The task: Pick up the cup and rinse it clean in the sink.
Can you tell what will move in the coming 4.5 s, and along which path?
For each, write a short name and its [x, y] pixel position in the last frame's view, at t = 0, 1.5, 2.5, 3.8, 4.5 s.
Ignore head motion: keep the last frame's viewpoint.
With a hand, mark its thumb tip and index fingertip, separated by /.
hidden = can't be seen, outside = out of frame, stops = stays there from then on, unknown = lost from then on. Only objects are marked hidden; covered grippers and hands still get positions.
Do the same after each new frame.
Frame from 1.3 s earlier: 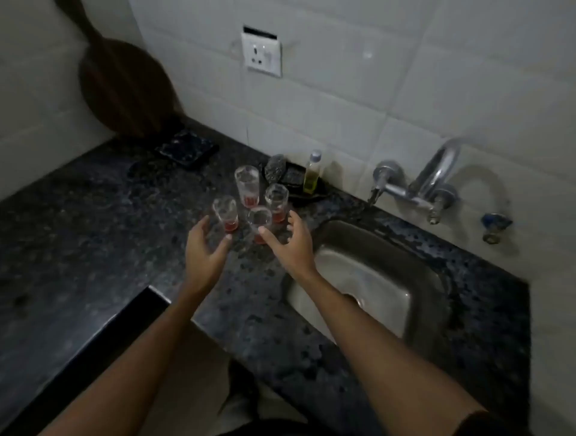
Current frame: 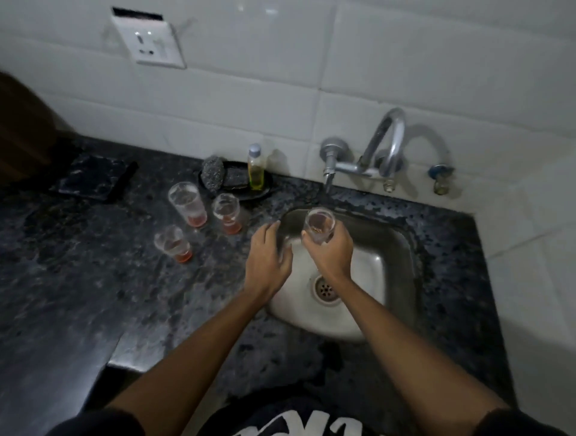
clear drinking glass: [320, 226] [363, 202] [363, 199] [366, 193] [369, 193]
left hand: [288, 247]/[276, 226] [353, 195]/[373, 211] [353, 179]/[365, 193] [362, 174]/[373, 188] [361, 176]/[373, 185]
right hand: [303, 234]/[321, 227] [350, 213]/[367, 194] [356, 213]/[356, 204] [356, 207]/[351, 197] [356, 204]/[347, 195]

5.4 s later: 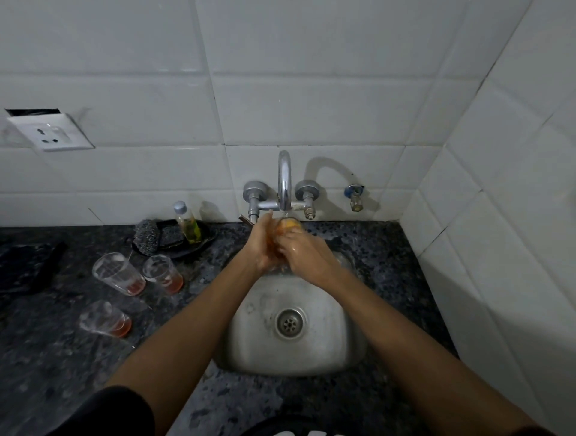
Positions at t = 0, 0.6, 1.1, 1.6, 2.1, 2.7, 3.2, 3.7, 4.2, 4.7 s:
left hand: [276, 215]/[297, 226] [274, 215]/[272, 220] [280, 208]/[278, 210] [276, 207]/[288, 216] [267, 208]/[283, 219] [267, 211]/[279, 225] [278, 204]/[284, 216] [274, 205]/[289, 218] [280, 205]/[283, 214] [277, 208]/[290, 218]
right hand: [281, 245]/[276, 239] [292, 237]/[290, 246] [293, 241]/[290, 217] [288, 232]/[280, 217] [288, 230]/[282, 216] [285, 238]/[278, 219] [285, 233]/[281, 215] [284, 234]/[278, 215] [287, 226]/[286, 213] [282, 238]/[279, 218]

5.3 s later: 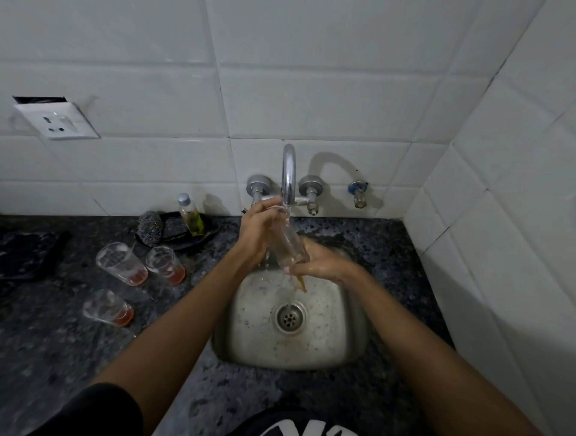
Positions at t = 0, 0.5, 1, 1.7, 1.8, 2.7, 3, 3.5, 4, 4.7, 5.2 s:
clear drinking glass: [286, 241] [298, 238] [299, 236] [302, 236] [302, 238] [298, 235] [298, 236] [295, 235] [277, 233] [278, 239] [280, 241]
left hand: [280, 218]/[283, 205] [290, 248]/[296, 211] [290, 247]/[292, 216] [291, 244]/[295, 216] [290, 241]/[294, 214] [292, 242]/[294, 213] [295, 242]/[295, 216] [295, 252]/[294, 225] [274, 230]/[288, 230] [274, 225]/[293, 231] [277, 229]/[291, 233]
right hand: [283, 273]/[282, 245] [291, 258]/[302, 243] [293, 253]/[306, 227] [294, 250]/[306, 225] [293, 254]/[303, 224] [290, 249]/[300, 222] [289, 246]/[302, 220] [294, 252]/[292, 217] [287, 252]/[284, 229] [302, 247]/[290, 245] [289, 250]/[293, 248]

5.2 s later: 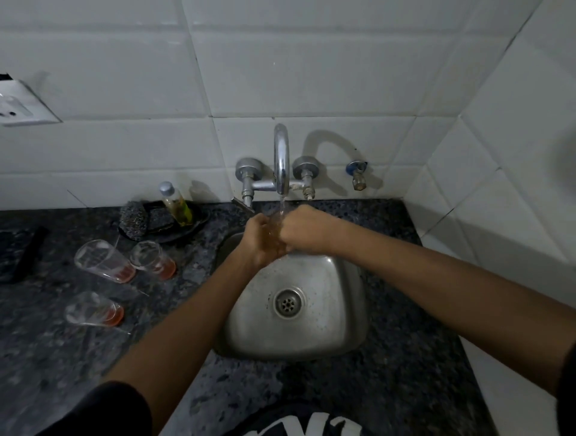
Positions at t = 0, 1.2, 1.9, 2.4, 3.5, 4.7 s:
clear drinking glass: [275, 232] [278, 229] [279, 224] [278, 225] [280, 235] [288, 231]
left hand: [271, 219]/[286, 223] [274, 214]/[289, 216] [275, 214]/[290, 216] [276, 207]/[293, 214] [269, 201]/[266, 196] [293, 216]/[289, 212]
right hand: [285, 241]/[289, 239] [282, 245]/[284, 237] [280, 240]/[281, 230] [290, 234]/[283, 232] [281, 232]/[292, 217] [279, 254]/[288, 229]

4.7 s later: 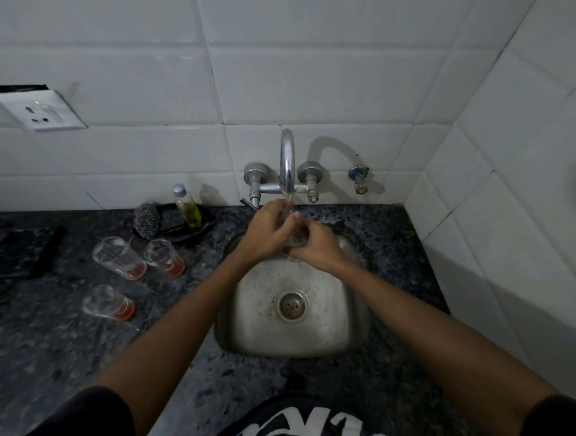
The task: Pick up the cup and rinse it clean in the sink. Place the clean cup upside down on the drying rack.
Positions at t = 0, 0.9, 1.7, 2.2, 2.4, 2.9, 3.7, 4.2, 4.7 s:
clear drinking glass: [292, 229] [283, 239] [290, 232] [295, 231] [297, 230] [298, 235] [290, 239] [148, 234] outside
left hand: [298, 214]/[294, 210] [258, 224]/[258, 221] [252, 211]/[253, 213] [256, 216]/[253, 210] [259, 222]/[254, 214] [267, 232]/[255, 219] [262, 236]/[250, 222] [93, 274]/[78, 263] [2, 286]/outside
right hand: [284, 251]/[293, 227] [272, 253]/[283, 227] [276, 245]/[288, 214] [278, 240]/[293, 212] [279, 239]/[296, 212] [279, 242]/[301, 217] [272, 249]/[291, 222] [125, 245]/[147, 217] outside

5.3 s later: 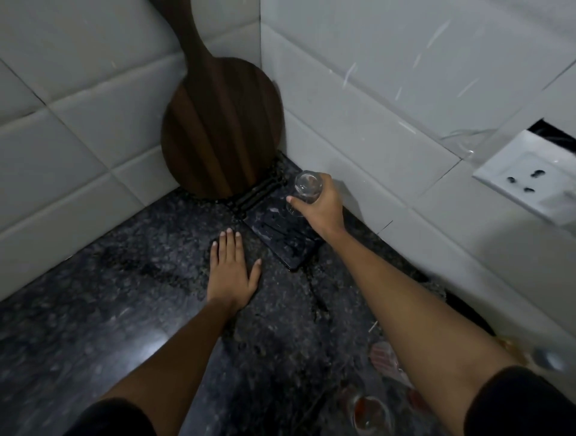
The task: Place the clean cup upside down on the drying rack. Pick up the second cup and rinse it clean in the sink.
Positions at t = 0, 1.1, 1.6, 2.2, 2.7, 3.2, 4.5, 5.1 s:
clear drinking glass: [304, 191] [300, 206] stops
clear drinking glass: [369, 415] [369, 415] [369, 415] outside outside outside outside outside
left hand: [257, 258]/[235, 235] [256, 259]/[234, 236] [308, 378]/[291, 334] [333, 432]/[327, 389] outside outside outside outside
right hand: [287, 200]/[308, 180] [300, 221]/[321, 195] [343, 395]/[360, 357] outside/[391, 428] outside outside outside outside

